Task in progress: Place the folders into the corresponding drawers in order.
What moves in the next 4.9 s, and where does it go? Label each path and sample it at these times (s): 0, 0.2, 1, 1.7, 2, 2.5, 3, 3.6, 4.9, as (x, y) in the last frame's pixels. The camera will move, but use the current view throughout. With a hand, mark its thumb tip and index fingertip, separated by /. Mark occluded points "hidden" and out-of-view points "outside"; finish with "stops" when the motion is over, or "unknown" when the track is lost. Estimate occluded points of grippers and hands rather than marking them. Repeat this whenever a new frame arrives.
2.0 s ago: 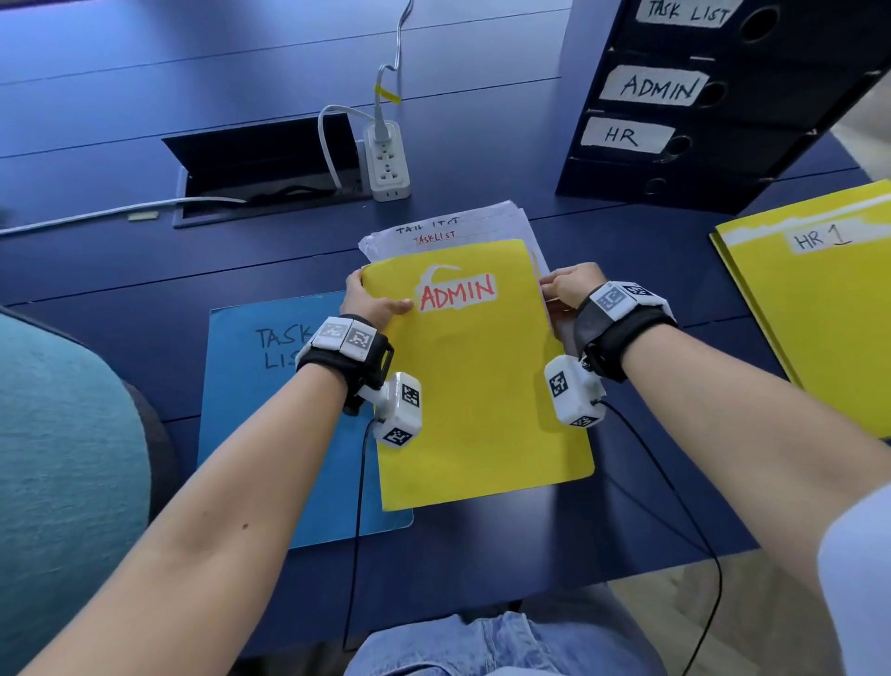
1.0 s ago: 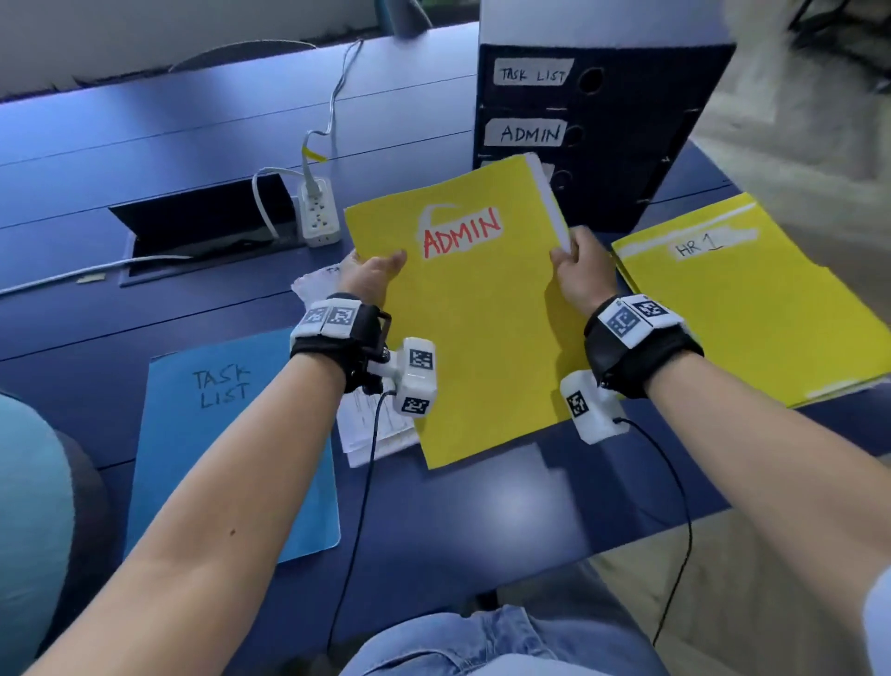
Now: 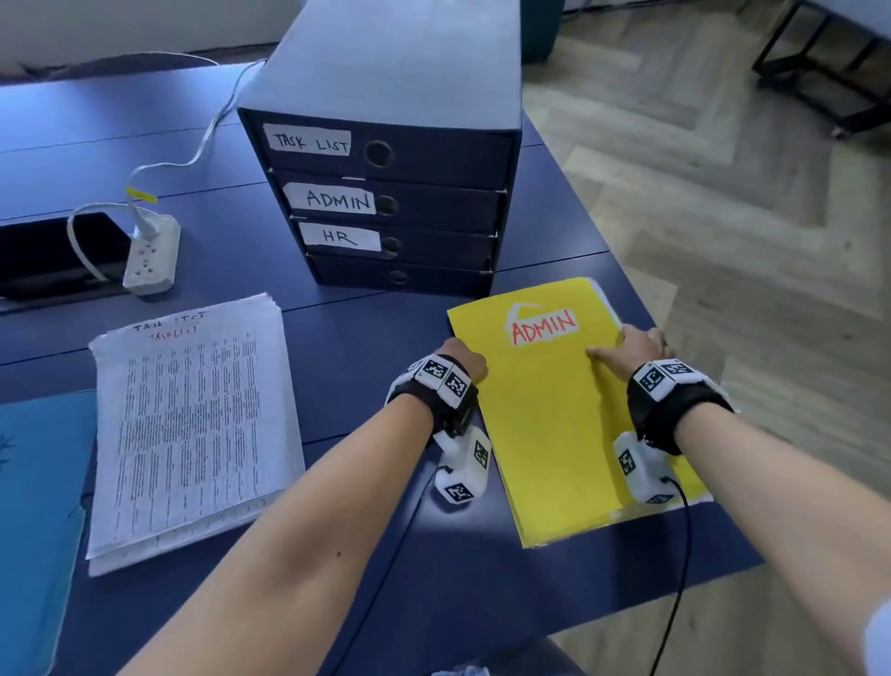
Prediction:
yellow ADMIN folder: (560, 411) (559, 412) (154, 534) stops
blue TASK LIST folder: (39, 523) (39, 523) (39, 523) (73, 521) (132, 506) (156, 498) (111, 476) (4, 547) outside
left hand: (479, 368)/(470, 365) (473, 365)/(465, 372) (29, 418)/(38, 420) unknown
right hand: (587, 352)/(617, 341) (580, 357)/(623, 337) (145, 384)/(178, 354) (74, 485)/(77, 489) (142, 464)/(154, 471) (200, 460)/(196, 466) (127, 449)/(119, 456) outside outside

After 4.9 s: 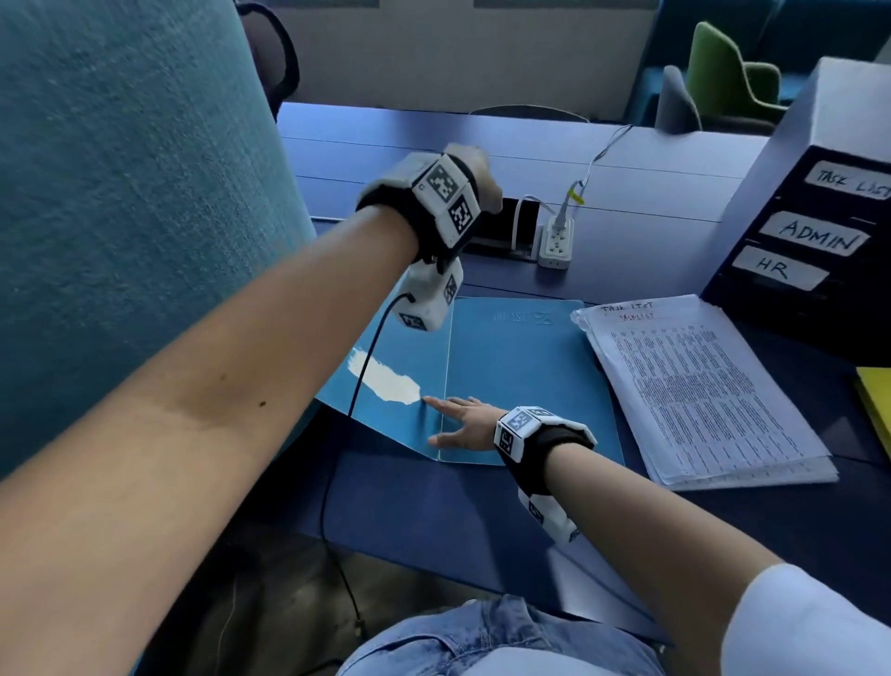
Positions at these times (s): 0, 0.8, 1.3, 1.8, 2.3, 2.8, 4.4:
blue TASK LIST folder: (466, 374) (446, 353) stops
stack of printed task list papers: (703, 390) (680, 385) (684, 398) (700, 296) (656, 298) (562, 291) (566, 386)
left hand: (494, 201)/(476, 196) (583, 346)/(565, 347) (622, 363)/(611, 355) (658, 268)/(619, 270) (613, 245)/(601, 232) (513, 244)/(498, 248) (517, 348)/(518, 351)
right hand: (428, 441)/(426, 396) (705, 383)/(720, 376) (727, 397)/(748, 405) (767, 320)/(774, 300) (722, 282)/(756, 262) (621, 306)/(641, 289) (628, 394)/(644, 387)

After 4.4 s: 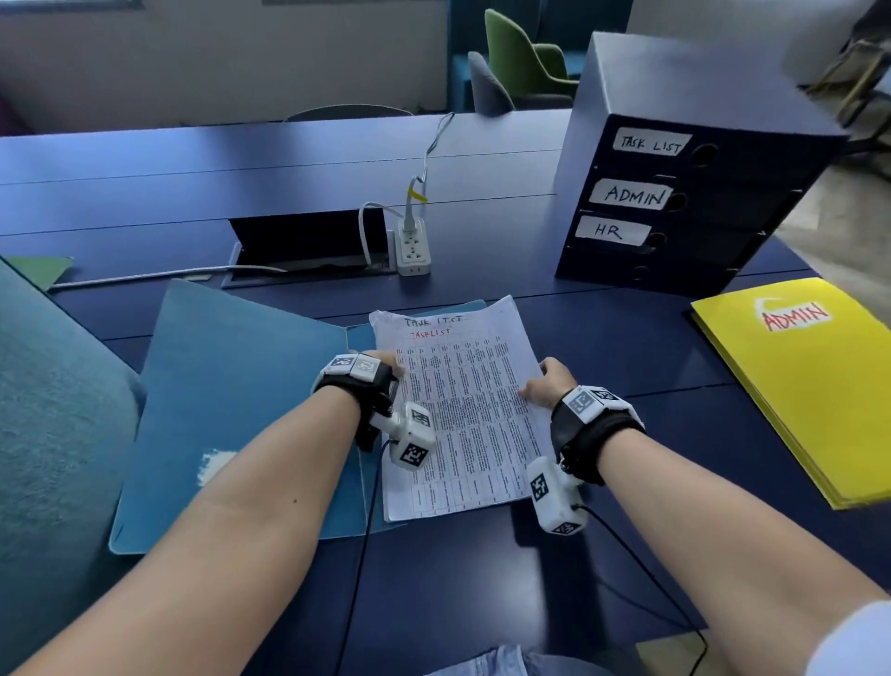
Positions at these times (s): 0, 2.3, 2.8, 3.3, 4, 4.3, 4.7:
blue TASK LIST folder: (271, 397) (434, 412) (435, 411) (430, 409) (420, 417) (415, 418) (415, 424)
stack of printed task list papers: (459, 407) (560, 396) (560, 394) (562, 389) (582, 436) stops
left hand: (400, 375)/(402, 377) (370, 372)/(359, 364) unknown
right hand: (521, 389)/(533, 378) (481, 418)/(474, 377) (481, 456)/(473, 403) (474, 467)/(466, 401) (443, 341)/(451, 317) (421, 350)/(439, 313) (418, 355)/(437, 307)

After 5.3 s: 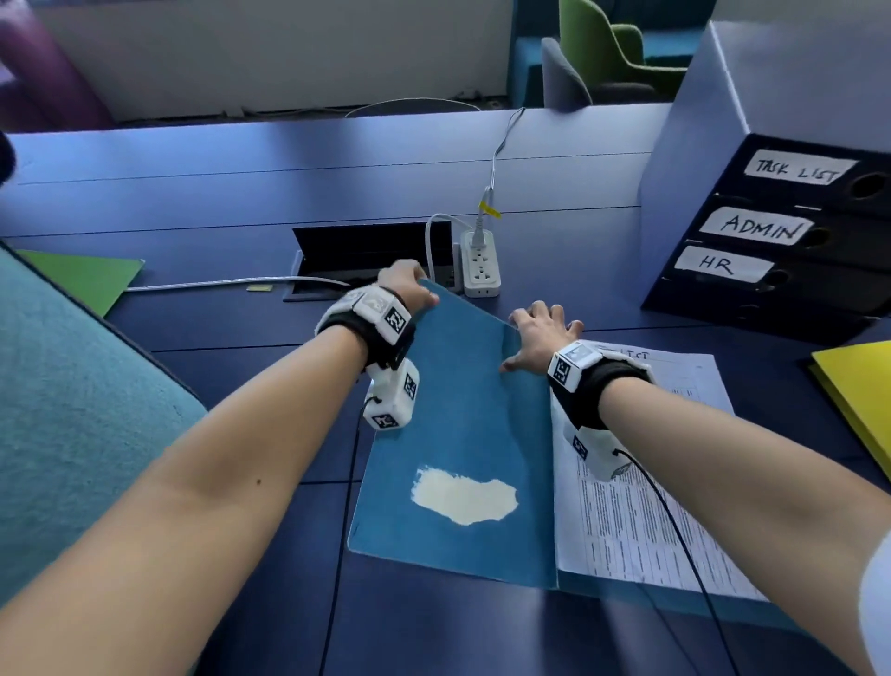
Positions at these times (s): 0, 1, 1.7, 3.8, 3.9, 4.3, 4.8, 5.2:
blue TASK LIST folder: (473, 446) (669, 477) (649, 470) (692, 438) (735, 445) outside outside outside
stack of printed task list papers: (647, 481) (647, 481) (722, 449) hidden hidden hidden hidden hidden
left hand: (436, 300)/(423, 287) (658, 333)/(654, 364) (572, 430)/(554, 404) unknown
right hand: (496, 366)/(513, 320) (725, 379)/(740, 380) (741, 459)/(746, 447) (764, 410)/(767, 415) (815, 402)/(822, 413) outside outside outside

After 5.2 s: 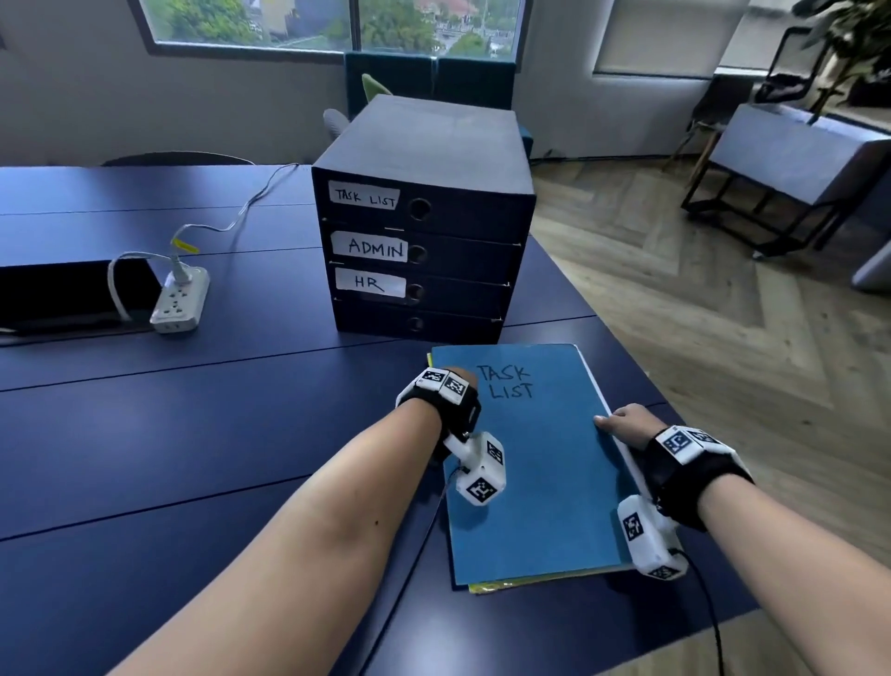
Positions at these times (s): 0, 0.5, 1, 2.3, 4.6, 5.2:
yellow ADMIN folder: (522, 581) (261, 629) hidden (171, 664) stops
blue TASK LIST folder: (536, 464) (372, 474) (295, 501) (285, 492) (292, 501) (292, 501)
dark TASK LIST drawer: (420, 209) (420, 209) (420, 209) (420, 209) (400, 255) (404, 286)
left hand: (459, 406)/(455, 401) (328, 446)/(324, 428) (281, 458)/(254, 423) (267, 474)/(240, 414) unknown
right hand: (593, 422)/(609, 438) (453, 468)/(456, 455) (427, 493)/(413, 489) (397, 459)/(420, 454) (387, 258)/(409, 236) (395, 277)/(406, 297)

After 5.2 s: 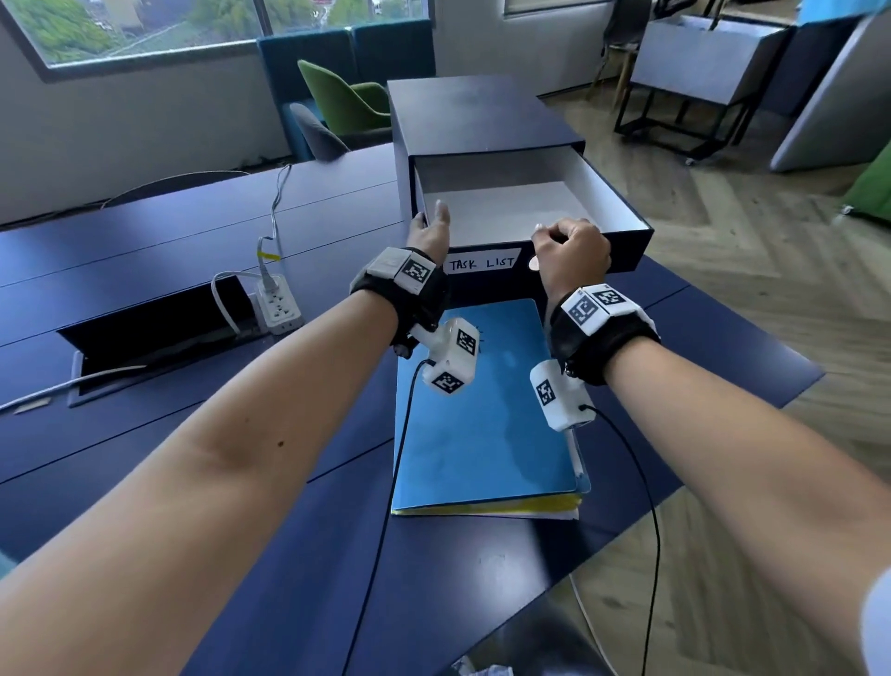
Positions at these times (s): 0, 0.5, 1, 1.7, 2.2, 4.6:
blue TASK LIST folder: (484, 411) (479, 405) (474, 402) (349, 378) (343, 336) (527, 196)
left hand: (440, 204)/(424, 221) (415, 335)/(407, 342) (430, 367)/(398, 360) (268, 351)/(279, 376) (302, 348)/(288, 344) (467, 232)/(432, 225)
right hand: (546, 220)/(547, 234) (544, 355)/(559, 349) (539, 384)/(551, 382) (412, 352)/(412, 334) (423, 350)/(434, 324) (583, 193)/(585, 188)

